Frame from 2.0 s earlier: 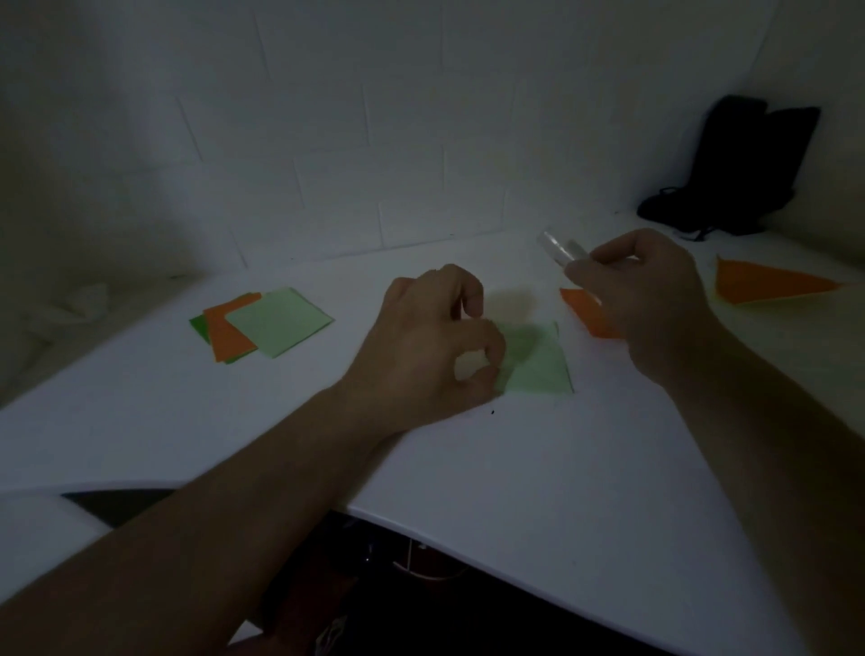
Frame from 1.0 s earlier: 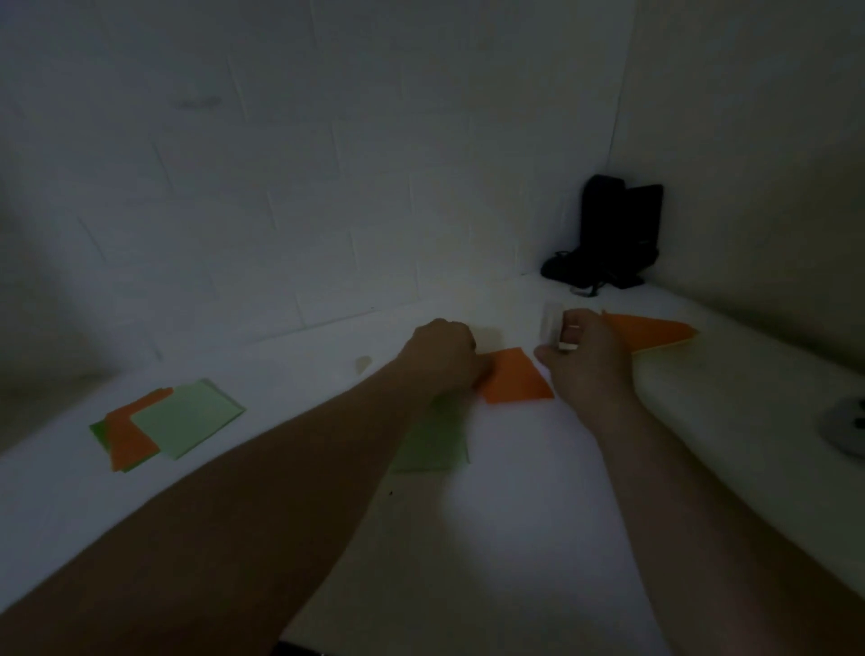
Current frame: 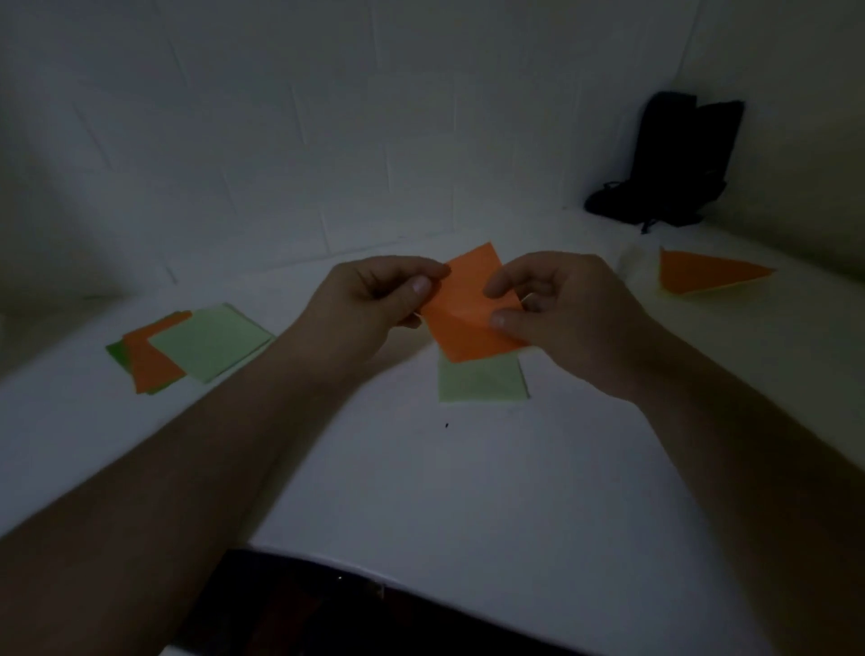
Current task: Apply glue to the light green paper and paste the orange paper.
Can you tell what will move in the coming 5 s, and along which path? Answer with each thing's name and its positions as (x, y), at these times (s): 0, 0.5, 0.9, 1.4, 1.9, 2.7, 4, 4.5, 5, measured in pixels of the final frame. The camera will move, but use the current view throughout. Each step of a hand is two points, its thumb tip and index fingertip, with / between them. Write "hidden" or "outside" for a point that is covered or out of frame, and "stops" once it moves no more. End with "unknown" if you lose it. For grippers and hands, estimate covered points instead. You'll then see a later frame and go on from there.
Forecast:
orange paper square: (473, 306) (485, 322) (480, 337) (481, 342) (480, 346) (480, 348) (478, 350) (484, 349) (494, 340)
left hand: (425, 287)/(440, 275) (446, 360)/(461, 288) (442, 367)/(462, 295) (444, 373)/(467, 291) (445, 379)/(472, 298) (447, 378)/(472, 297) (444, 388)/(468, 299) (452, 399)/(472, 298) (471, 381)/(479, 288)
right hand: (491, 321)/(486, 298) (503, 348)/(498, 310) (510, 374)/(495, 320) (511, 383)/(491, 298) (505, 392)/(485, 303) (504, 392)/(483, 305) (503, 392)/(482, 302) (508, 395)/(485, 300) (518, 360)/(498, 286)

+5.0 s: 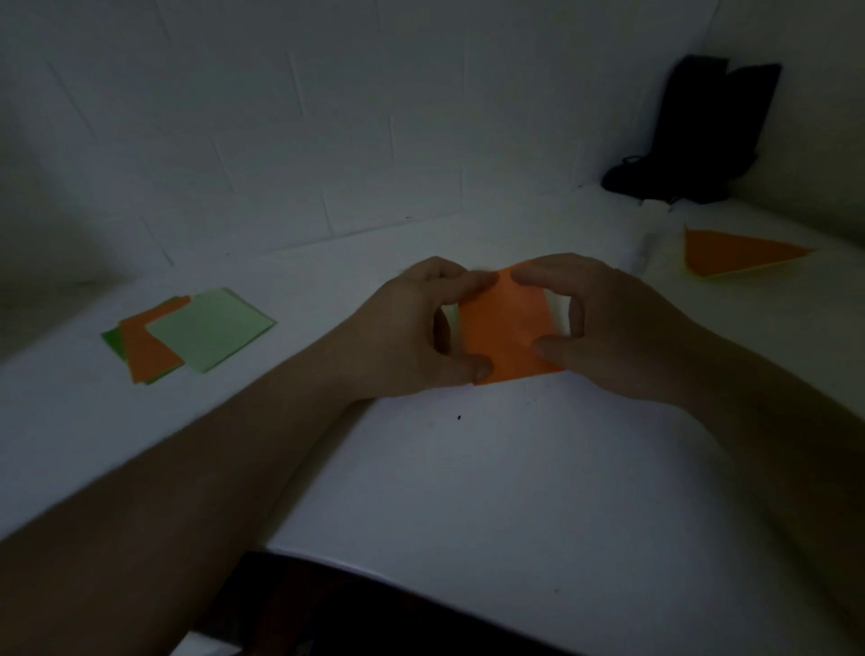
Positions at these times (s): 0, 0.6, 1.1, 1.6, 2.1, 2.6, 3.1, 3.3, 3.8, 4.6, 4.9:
left hand: (484, 370)/(492, 270) (499, 372)/(489, 267) (495, 365)/(488, 262) (492, 359)/(486, 269) (457, 302)/(468, 260) (469, 309)/(483, 278) (470, 312)/(498, 265) (491, 327)/(506, 303) (497, 349)/(505, 278) (494, 348)/(492, 282) (494, 348)/(490, 283)
right hand: (534, 348)/(513, 268) (491, 355)/(512, 256) (556, 324)/(560, 246) (510, 347)/(518, 329) (481, 357)/(512, 340) (535, 304)/(521, 289) (505, 355)/(543, 314) (500, 366)/(546, 321) (516, 344)/(554, 309) (525, 320)/(545, 315) (515, 329)/(543, 335)

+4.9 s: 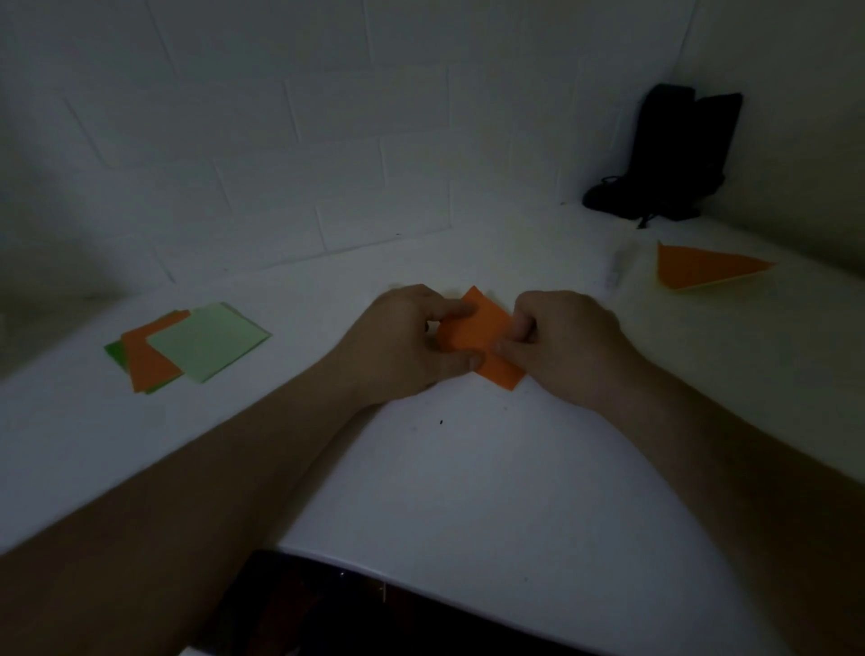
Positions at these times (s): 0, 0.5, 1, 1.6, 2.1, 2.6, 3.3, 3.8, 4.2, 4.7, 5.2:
orange paper square: (489, 337) (485, 338) (489, 339) (499, 348) (492, 349) (501, 352) (505, 353) stops
left hand: (476, 357)/(472, 296) (464, 346)/(473, 299) (466, 348)/(476, 295) (475, 352)/(478, 307) (472, 344)/(477, 311) (464, 341)/(478, 314) (470, 349)/(484, 310) (468, 344)/(478, 311) (458, 334)/(478, 319) (460, 339)/(478, 319) (471, 350)/(481, 321)
right hand: (496, 339)/(522, 345) (472, 367)/(506, 350) (497, 337)/(539, 332) (501, 322)/(542, 330) (480, 346)/(527, 348) (481, 333)/(539, 334) (520, 311)/(556, 328) (496, 315)/(519, 320) (463, 348)/(518, 332) (467, 352)/(522, 337) (497, 324)/(521, 328)

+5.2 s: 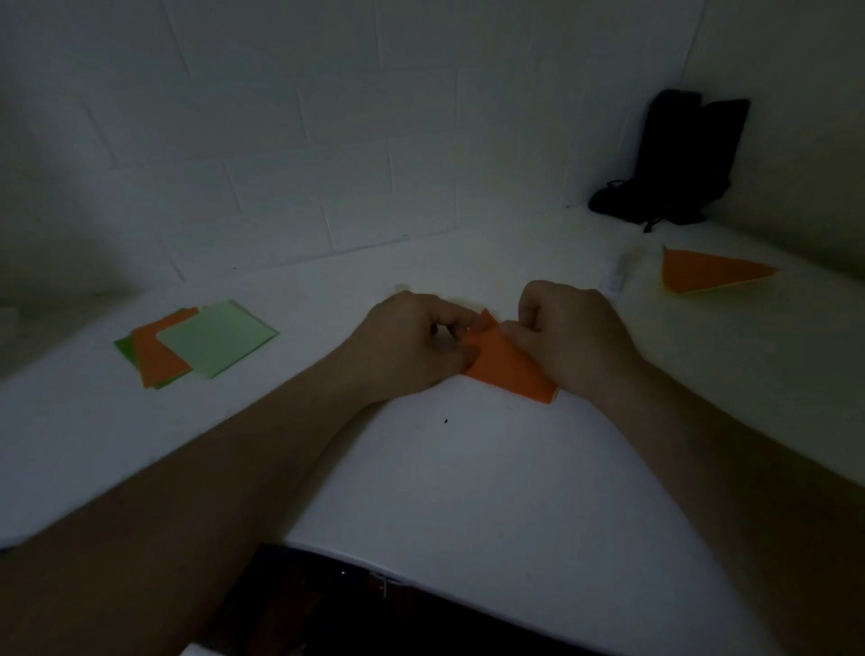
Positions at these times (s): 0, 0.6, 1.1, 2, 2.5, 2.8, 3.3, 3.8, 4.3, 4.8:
orange paper square: (508, 360) (514, 365) (517, 370) (510, 371) (510, 371) (510, 371) (510, 371) (510, 371) (496, 377) (550, 325)
left hand: (476, 351)/(486, 322) (475, 368)/(484, 298) (461, 373)/(472, 284) (454, 361)/(470, 279) (455, 359)/(468, 277) (452, 359)/(468, 278) (460, 360)/(471, 279) (436, 354)/(468, 285) (427, 328)/(465, 297) (478, 352)/(476, 290)
right hand: (502, 325)/(526, 330) (490, 329)/(525, 332) (455, 364)/(512, 343) (485, 334)/(528, 322) (495, 292)/(537, 310) (446, 347)/(509, 316) (499, 288)/(522, 311) (454, 342)/(486, 348) (450, 334)/(492, 356) (554, 269)/(545, 297)

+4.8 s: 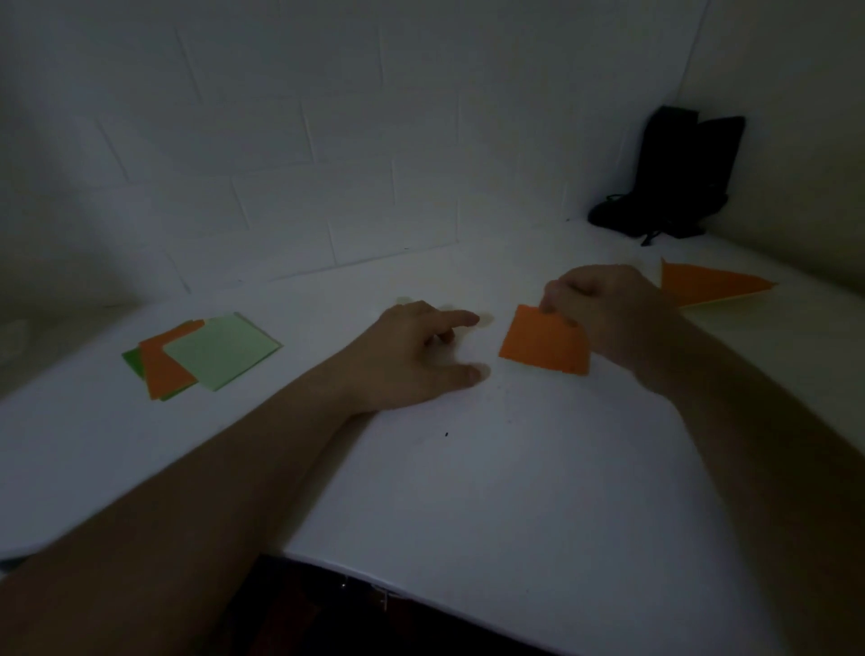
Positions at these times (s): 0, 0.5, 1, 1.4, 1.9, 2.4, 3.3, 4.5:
orange paper square: (547, 341) (532, 347) (498, 380) (486, 370) (476, 331) (477, 333) (470, 312) (198, 324)
left hand: (478, 366)/(476, 304) (482, 359)/(489, 316) (490, 393)/(482, 300) (481, 337)/(476, 273) (447, 306)/(442, 304) (450, 305)/(444, 303) (436, 288)/(424, 288) (162, 311)/(164, 304)
right hand: (552, 284)/(543, 312) (524, 341)/(557, 324) (478, 383)/(503, 341) (473, 363)/(491, 317) (496, 295)/(500, 285) (497, 292)/(500, 285) (489, 294)/(486, 306) (245, 311)/(232, 315)

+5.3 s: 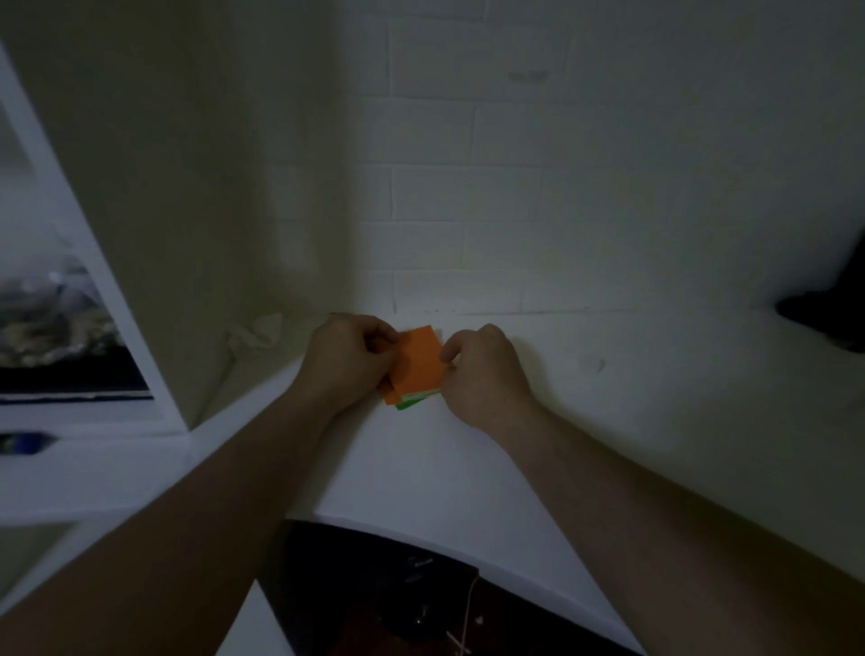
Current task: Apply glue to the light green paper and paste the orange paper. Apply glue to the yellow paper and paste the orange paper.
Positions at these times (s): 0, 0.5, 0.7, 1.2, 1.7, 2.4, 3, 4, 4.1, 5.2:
orange paper square: outside outside outside outside outside (708, 402) (714, 378) (703, 365) stops
yellow paper square: hidden hidden hidden outside outside (722, 461) (738, 447) (764, 423) (762, 425) (747, 501)
left hand: (391, 356)/(398, 345) (444, 366)/(448, 350) (598, 394)/(602, 395) outside (836, 404)/outside (683, 411)/(706, 375) (698, 440)/(730, 409) (696, 457)/(739, 432) (690, 459)/(736, 422) (698, 473)/(676, 453)
right hand: (455, 367)/(446, 350) (545, 379)/(528, 369) (713, 379)/(692, 357) outside outside (804, 413)/(781, 400) (769, 388)/(752, 364) (801, 378)/(803, 359) (797, 378)/(793, 360) (831, 385)/outside

